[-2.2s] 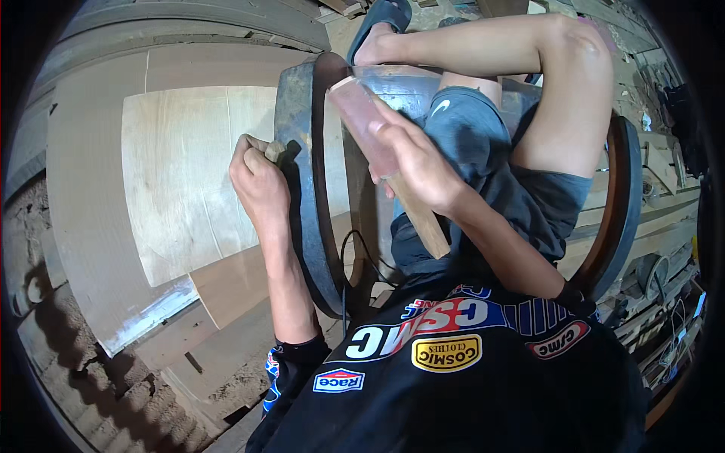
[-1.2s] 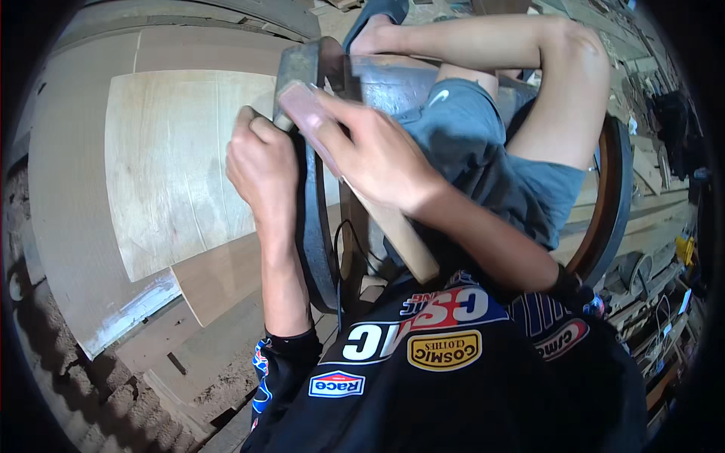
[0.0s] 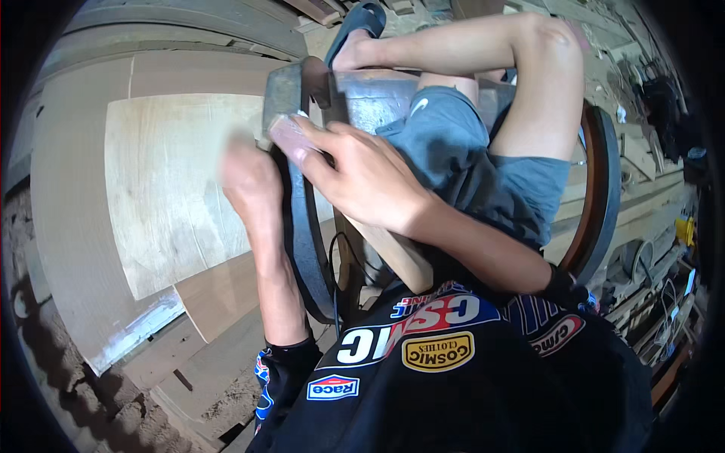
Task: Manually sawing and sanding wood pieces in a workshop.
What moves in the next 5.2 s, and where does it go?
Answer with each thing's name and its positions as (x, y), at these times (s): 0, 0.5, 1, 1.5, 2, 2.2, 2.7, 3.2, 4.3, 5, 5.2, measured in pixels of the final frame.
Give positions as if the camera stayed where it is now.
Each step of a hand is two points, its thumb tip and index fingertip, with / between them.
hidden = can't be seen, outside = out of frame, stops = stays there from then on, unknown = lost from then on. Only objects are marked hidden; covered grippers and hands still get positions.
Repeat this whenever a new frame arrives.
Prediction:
wooden stick wrapped in sandpaper: (348, 202) (378, 172) (365, 161) (348, 183) (331, 165) (338, 165) (352, 190) (351, 183) (347, 157) (337, 174) (342, 179)
small wooden piece: (264, 145) (253, 143) (281, 153) (284, 154) (277, 148) (281, 146) (284, 144) (275, 141) (280, 144) hidden hidden
left hand: (241, 140)/(248, 149) (232, 145)/(247, 150) (258, 159)/(255, 144) (262, 150)/(256, 151) (259, 145)/(255, 150) (258, 146)/(256, 152) (260, 141)/(257, 148) (249, 143)/(251, 146) (242, 129)/(244, 128) (254, 113)/(259, 137) (259, 113)/(264, 138)
right hand: (300, 140)/(297, 130) (359, 116)/(355, 86) (335, 133)/(325, 97) (301, 138)/(297, 114) (290, 132)/(289, 108) (287, 131)/(283, 112) (302, 139)/(298, 118) (308, 148)/(296, 125) (315, 135)/(305, 93) (297, 137)/(293, 105) (301, 134)/(295, 107)

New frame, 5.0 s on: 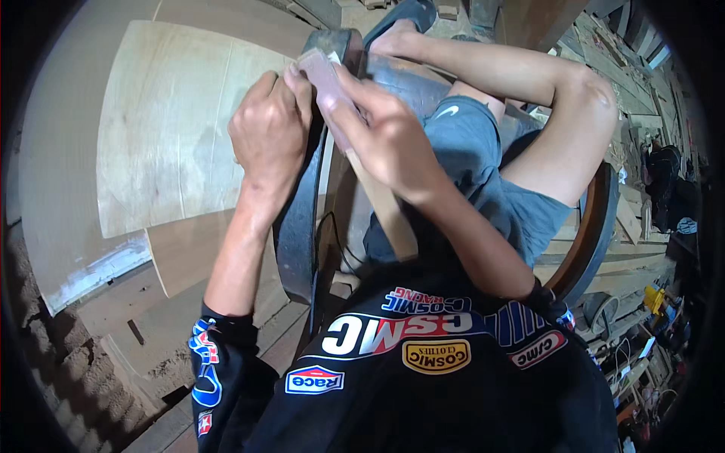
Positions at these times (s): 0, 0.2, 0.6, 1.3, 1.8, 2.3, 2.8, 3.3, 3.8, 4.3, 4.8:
wooden stick wrapped in sandpaper: (358, 156) (362, 163) (353, 136) (363, 168) (361, 149) (360, 156) (417, 135) (375, 133) (354, 141) (369, 177) (362, 177)
small wooden piece: hidden hidden hidden (314, 104) (314, 96) (303, 98) (287, 107) (284, 112) (296, 107) (313, 109) (313, 107)
left hand: (293, 69)/(287, 96) (298, 70)/(292, 98) (291, 66)/(288, 95) (291, 62)/(290, 91) (291, 59)/(288, 93) (283, 59)/(281, 95) (240, 66)/(259, 113) (237, 72)/(267, 109) (272, 60)/(272, 104) (279, 64)/(283, 101) (286, 60)/(290, 94)
right hand: (332, 107)/(334, 74) (337, 106)/(336, 77) (336, 95)/(333, 65) (336, 100)/(334, 81) (345, 122)/(341, 78) (334, 107)/(329, 67) (416, 98)/(417, 67) (356, 126)/(364, 71) (336, 104)/(337, 55) (345, 121)/(349, 70) (346, 116)/(348, 82)

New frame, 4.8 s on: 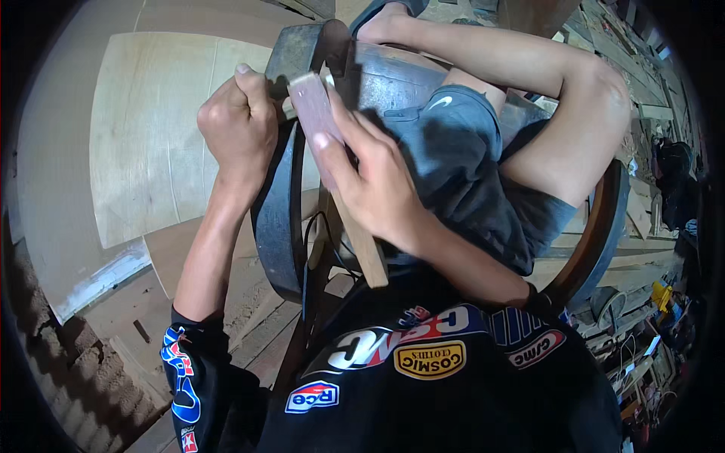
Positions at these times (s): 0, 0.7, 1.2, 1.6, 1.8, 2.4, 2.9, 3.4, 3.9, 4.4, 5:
wooden stick wrapped in sandpaper: (338, 183) (320, 128) (324, 126) (335, 182) (338, 187) (320, 168) (414, 93) (363, 118) (340, 130) (365, 112) (344, 136)
small wooden piece: (284, 109) hidden hidden hidden hidden hidden (226, 128) (259, 128) (282, 126) (300, 110) (285, 121)
left hand: (249, 63)/(261, 97) (244, 57)/(248, 99) (243, 57)/(247, 100) (242, 61)/(246, 101) (241, 54)/(247, 93) (225, 58)/(239, 100) (170, 107)/(206, 135) (178, 128)/(229, 130) (246, 118)/(262, 131) (280, 115)/(273, 123) (273, 138)/(263, 124)
right hand: (315, 118)/(319, 79) (289, 93)/(285, 38) (299, 94)/(303, 46) (308, 117)/(314, 65) (309, 120)/(316, 67) (306, 99)/(311, 60) (424, 36)/(419, 9) (307, 111)/(349, 33) (299, 139)/(307, 61) (333, 102)/(344, 43) (314, 100)/(319, 49)

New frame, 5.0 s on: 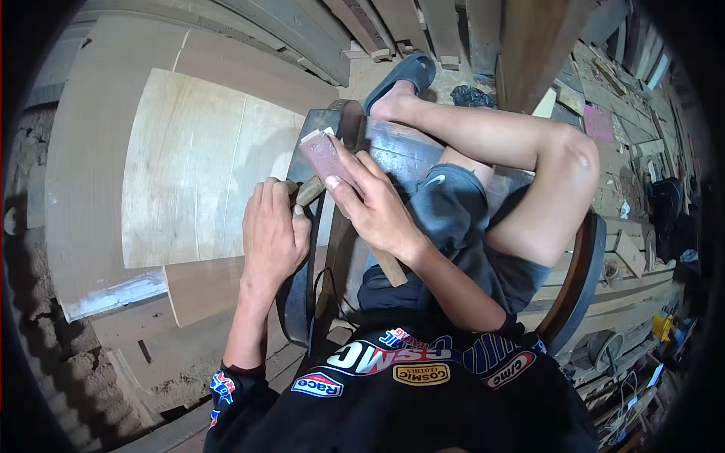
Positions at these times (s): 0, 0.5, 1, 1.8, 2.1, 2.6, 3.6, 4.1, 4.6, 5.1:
wooden stick wrapped in sandpaper: (355, 210) (361, 202) (354, 194) (363, 209) (357, 200) (356, 205) (357, 194) (373, 211) (429, 210) (403, 204)
small wooden piece: (308, 191) (317, 194) (310, 195) (306, 200) (302, 196) (303, 196) (306, 196) (300, 203) (290, 190) (296, 194)
left hand: (297, 205)/(290, 192) (309, 207)/(300, 198) (309, 197)/(296, 194) (308, 195)/(291, 197) (307, 191)/(291, 191) (306, 191)/(290, 191) (310, 193)/(294, 191) (299, 200)/(275, 184) (286, 193)/(270, 185) (296, 204)/(279, 194)
right hand: (334, 180)/(339, 135) (339, 185)/(331, 142) (333, 177)/(325, 145) (336, 178)/(329, 150) (337, 172)/(332, 147) (332, 177)/(325, 153) (335, 168)/(327, 148) (345, 188)/(333, 162) (422, 186)/(414, 164) (387, 181)/(377, 149)

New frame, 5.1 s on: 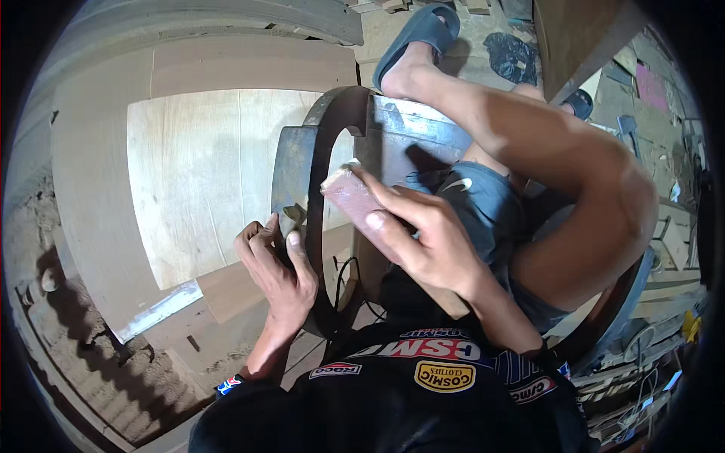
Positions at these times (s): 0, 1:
wooden stick wrapped in sandpaper: (397, 243) (327, 231)
small wooden piece: (290, 220) (307, 234)
left hand: (291, 232)/(272, 223) (320, 236)/(299, 218)
right hand: (376, 216)/(365, 171) (324, 218)/(314, 180)

